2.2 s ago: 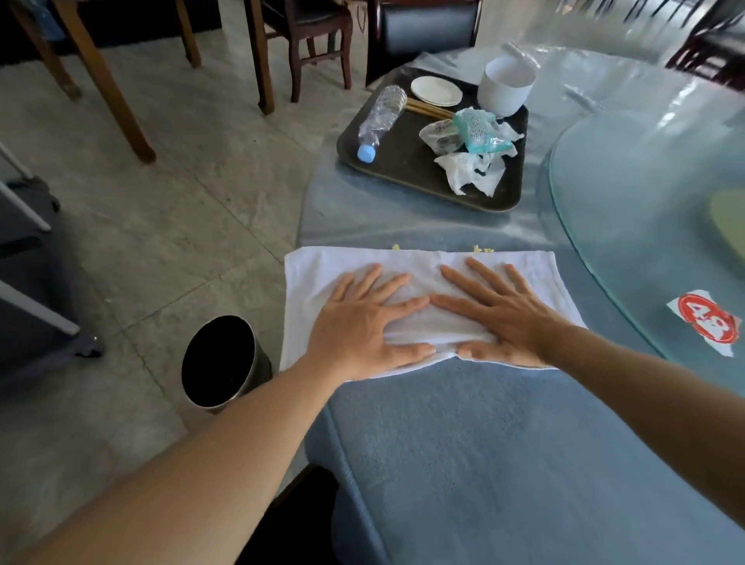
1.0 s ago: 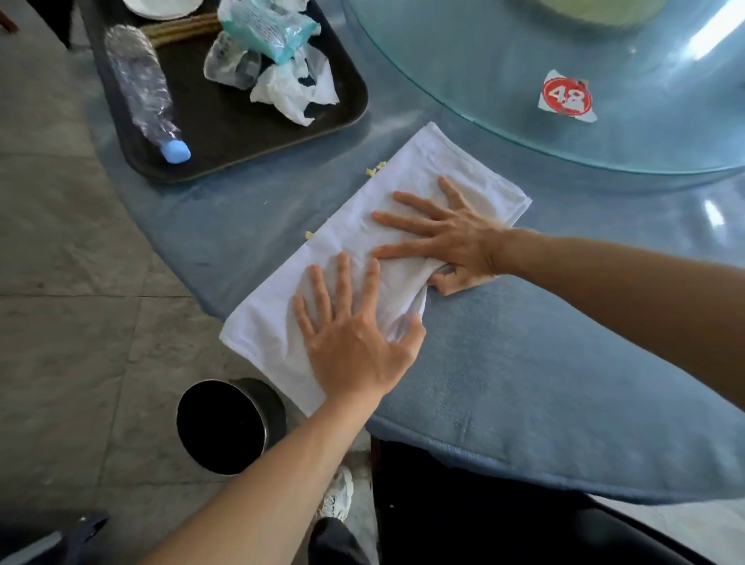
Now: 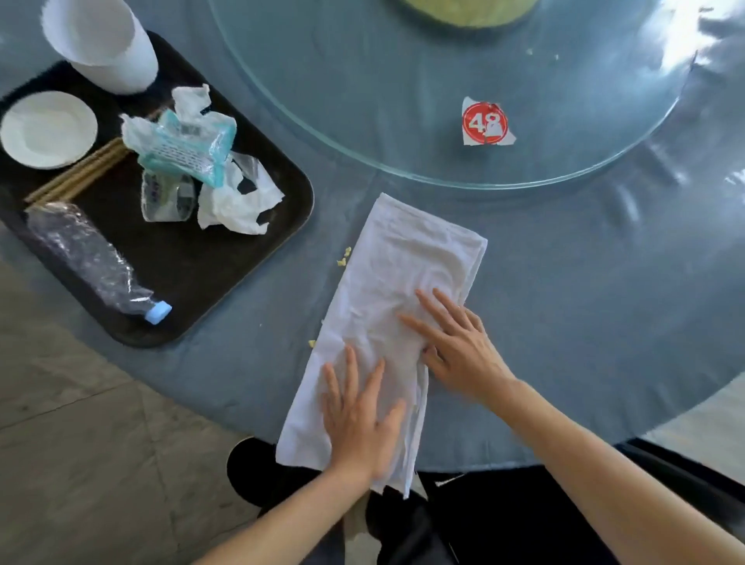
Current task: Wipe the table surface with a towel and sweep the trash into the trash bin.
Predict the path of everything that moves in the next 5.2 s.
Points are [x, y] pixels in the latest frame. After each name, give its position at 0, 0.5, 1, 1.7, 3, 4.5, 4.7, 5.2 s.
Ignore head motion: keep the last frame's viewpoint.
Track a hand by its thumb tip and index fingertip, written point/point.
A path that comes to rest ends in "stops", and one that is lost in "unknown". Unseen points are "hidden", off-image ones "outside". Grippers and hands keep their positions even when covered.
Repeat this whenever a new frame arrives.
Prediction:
white towel: [382, 338] [381, 339] [431, 343] [489, 355] [452, 345] [515, 181] [492, 160] outside
left hand: [406, 396]/[384, 356] [347, 312]/[333, 293] [388, 298]/[386, 302] [410, 303]/[406, 296] [383, 274]/[413, 255] [506, 148]/[525, 131] [486, 101]/[487, 87] [391, 80]/[380, 48]
right hand: [431, 346]/[404, 315] [412, 336]/[448, 332] [460, 347]/[461, 359] [557, 368]/[631, 315] [565, 281]/[511, 265] [506, 236]/[495, 161] [509, 187]/[492, 118] outside

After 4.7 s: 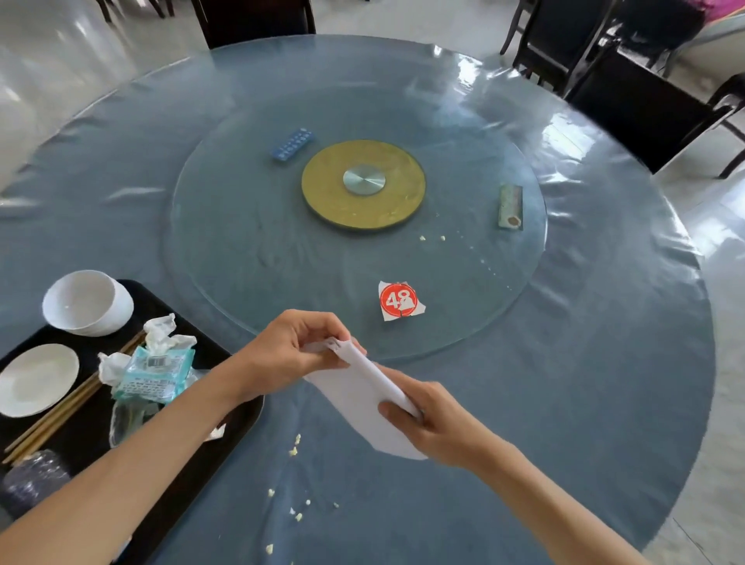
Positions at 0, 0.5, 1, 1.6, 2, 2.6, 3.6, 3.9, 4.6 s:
white towel: [365, 396] [365, 194] [366, 217] [334, 322] [364, 206] [361, 238] [336, 345] [364, 242] [350, 314]
left hand: [350, 359]/[347, 355] [316, 285]/[305, 262] [313, 290]/[301, 268] [273, 274]/[274, 254] [301, 275]/[294, 257] [270, 259]/[275, 242] [283, 274]/[286, 255] [282, 269]/[283, 252] [290, 261]/[292, 241]
right hand: [389, 402]/[362, 361] [399, 222]/[374, 191] [355, 212]/[350, 198] [317, 337]/[308, 332] [344, 199]/[336, 189] [357, 243]/[340, 234] [339, 358]/[311, 361] [357, 234]/[342, 230] [347, 319]/[329, 323]

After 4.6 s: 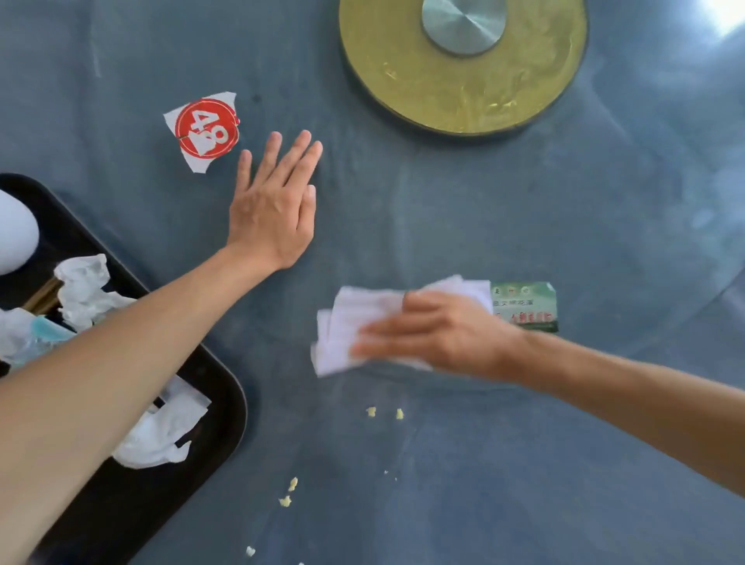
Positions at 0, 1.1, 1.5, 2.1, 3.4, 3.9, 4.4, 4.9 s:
white towel: [398, 324] [457, 172] [462, 148] [402, 223] [423, 298] [410, 337] [546, 124] [540, 153]
left hand: [302, 188]/[309, 146] [343, 209]/[347, 167] [329, 191]/[328, 152] [297, 182]/[299, 144] [308, 189]/[318, 146] [343, 210]/[346, 161] [374, 206]/[376, 162] [309, 153]/[305, 114]
right hand: [390, 334]/[358, 334] [442, 160]/[405, 142] [447, 128]/[420, 95] [383, 228]/[373, 198] [412, 292]/[376, 285] [404, 347]/[362, 345] [530, 102]/[514, 82] [528, 138]/[502, 121]

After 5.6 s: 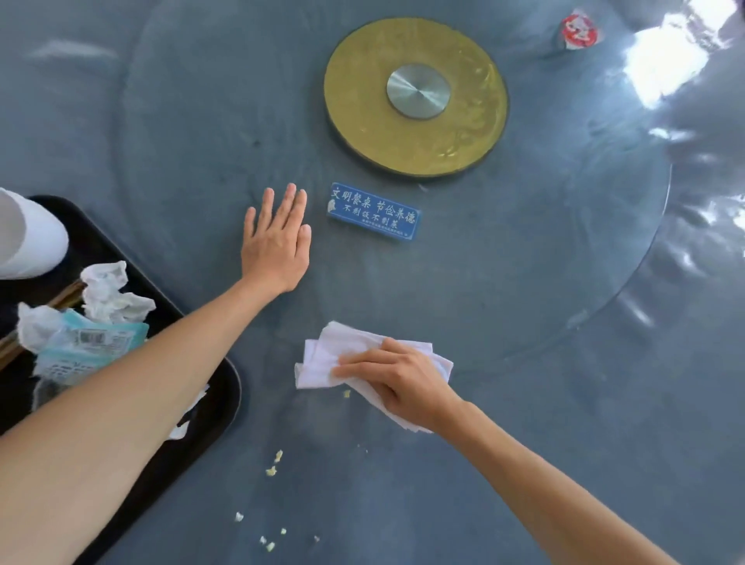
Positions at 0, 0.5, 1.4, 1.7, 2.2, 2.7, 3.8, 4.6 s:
white towel: [372, 370] [454, 465] [344, 447] [311, 485] outside outside outside hidden
yellowish food crumbs: [271, 489] [271, 489] [271, 489] [272, 503] [267, 561] outside stops
left hand: [301, 228]/[297, 194] [302, 330]/[305, 290] [268, 427]/[281, 424] [244, 505]/[248, 504] outside outside/[235, 556] outside outside
right hand: [369, 365]/[340, 367] [460, 450]/[457, 415] [326, 434]/[297, 419] [339, 473]/[321, 453] [342, 551]/[307, 545] [350, 530]/[321, 521] outside outside

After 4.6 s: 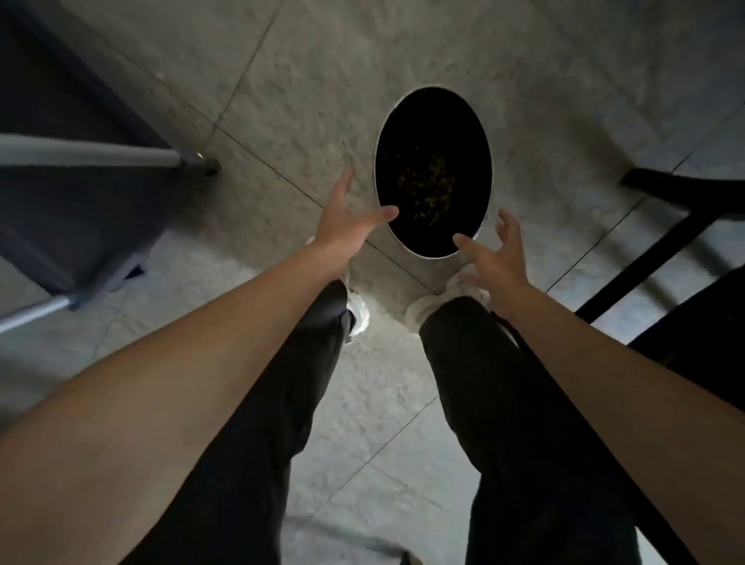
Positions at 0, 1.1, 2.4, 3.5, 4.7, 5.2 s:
black round trash bin with metal rim: [433, 172] [448, 242] hidden hidden hidden hidden
left hand: [405, 208]/[353, 168] [379, 281]/[356, 209] unknown
right hand: [456, 235]/[500, 209] [498, 323]/[533, 271] unknown

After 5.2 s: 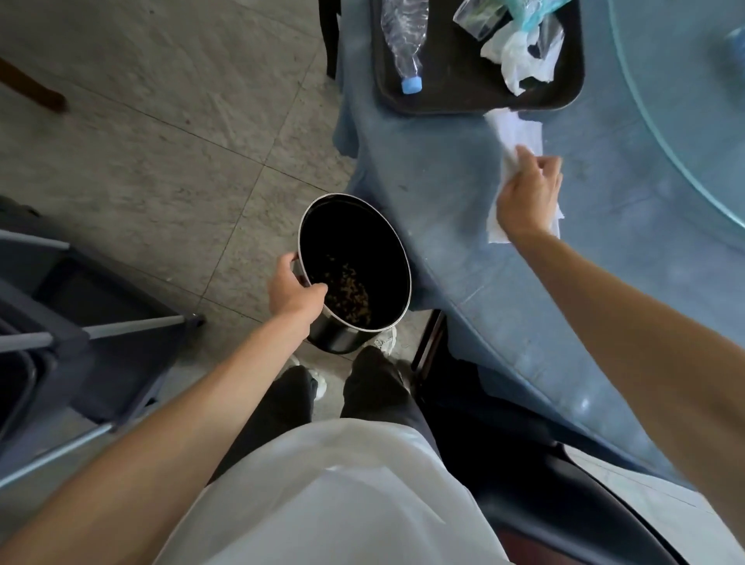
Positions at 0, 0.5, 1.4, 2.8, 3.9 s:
white towel: [521, 177] [356, 281] [331, 303] [187, 306] outside
black round trash bin with metal rim: [353, 270] [324, 287] [312, 303] [160, 384] hidden
left hand: [323, 291]/[301, 256] [295, 310]/[278, 277] [296, 320]/[289, 307] [193, 307]/[213, 295] outside
right hand: [524, 185]/[518, 153] [367, 297]/[359, 260] [338, 306]/[340, 293] [176, 319]/[196, 276] outside

